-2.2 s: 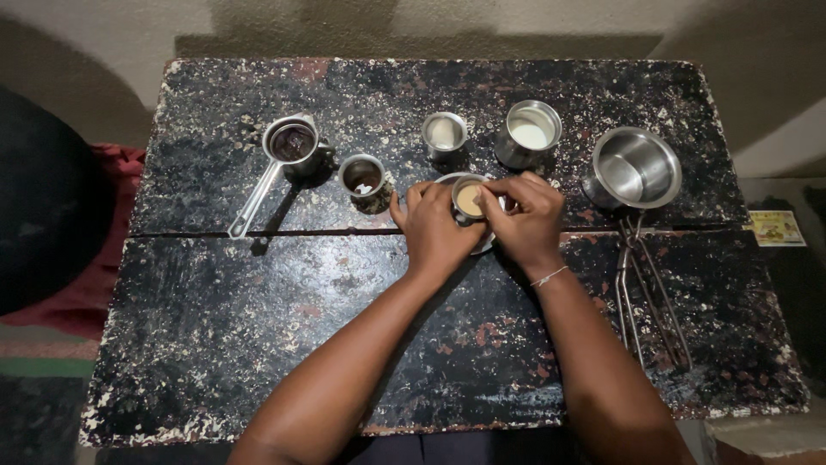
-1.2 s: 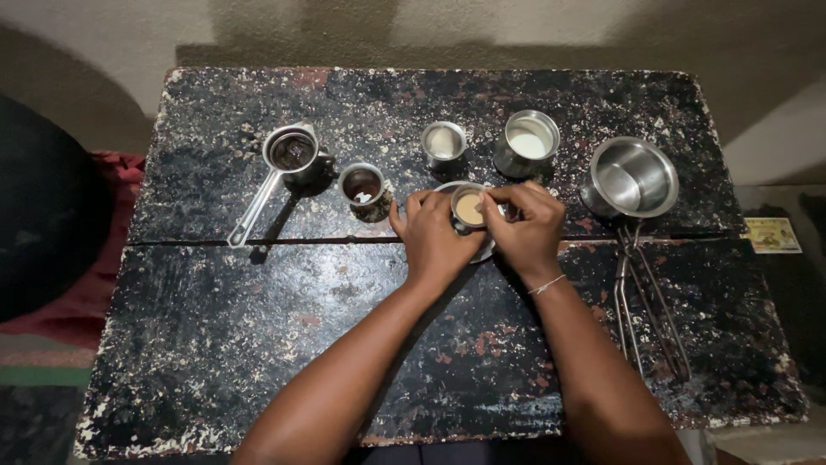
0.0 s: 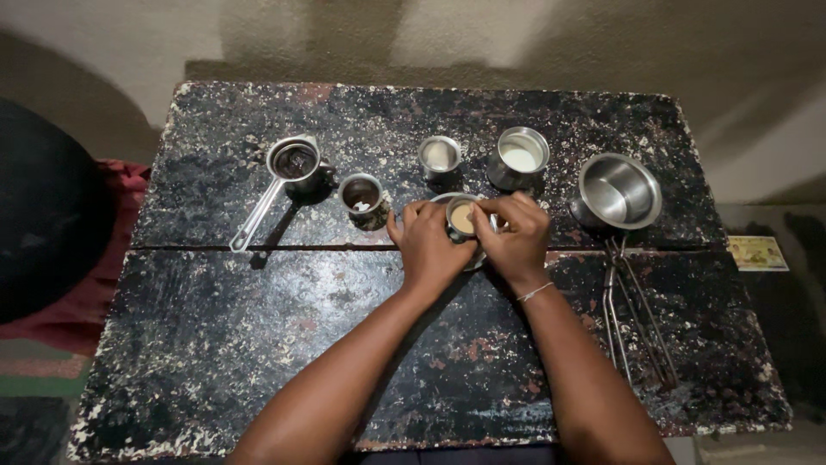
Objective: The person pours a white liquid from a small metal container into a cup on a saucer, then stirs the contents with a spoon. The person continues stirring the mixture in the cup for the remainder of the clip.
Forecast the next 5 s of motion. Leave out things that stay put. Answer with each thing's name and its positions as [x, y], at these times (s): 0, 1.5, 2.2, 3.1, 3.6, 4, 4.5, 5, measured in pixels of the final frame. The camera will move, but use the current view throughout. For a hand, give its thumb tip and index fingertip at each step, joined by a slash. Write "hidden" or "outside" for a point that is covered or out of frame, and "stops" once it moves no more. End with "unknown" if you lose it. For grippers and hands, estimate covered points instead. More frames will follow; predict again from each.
small metal spoon: [483, 218] [483, 214] [483, 212] [496, 202] [490, 207] [483, 206] [482, 217] [484, 214]
right hand: [476, 208]/[481, 204] [485, 200]/[489, 192] [487, 197]/[493, 192] [524, 184]/[524, 184] [520, 188]/[526, 184] [515, 191]/[521, 185] [503, 195]/[508, 188] [505, 197]/[505, 197]

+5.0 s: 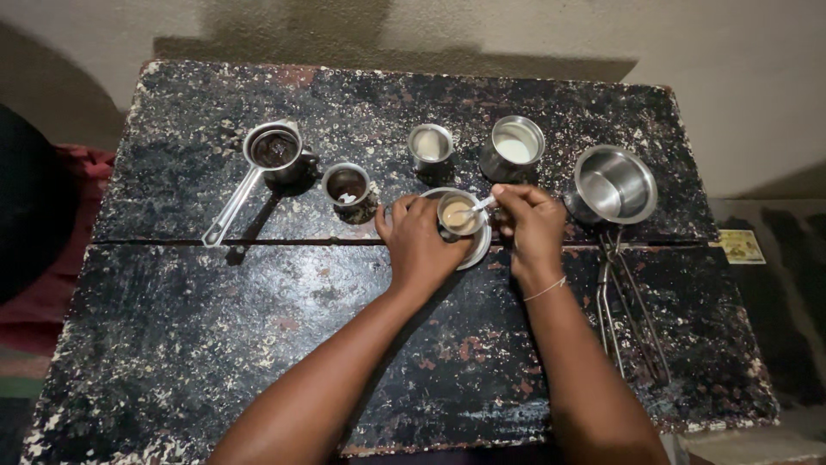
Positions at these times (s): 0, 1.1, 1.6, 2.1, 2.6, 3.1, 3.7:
right hand: [498, 191]/[499, 191] [521, 183]/[529, 180] [473, 205]/[479, 194] [458, 219]/[462, 203] [471, 209]/[472, 196] [465, 208]/[466, 195] [466, 209]/[466, 193]

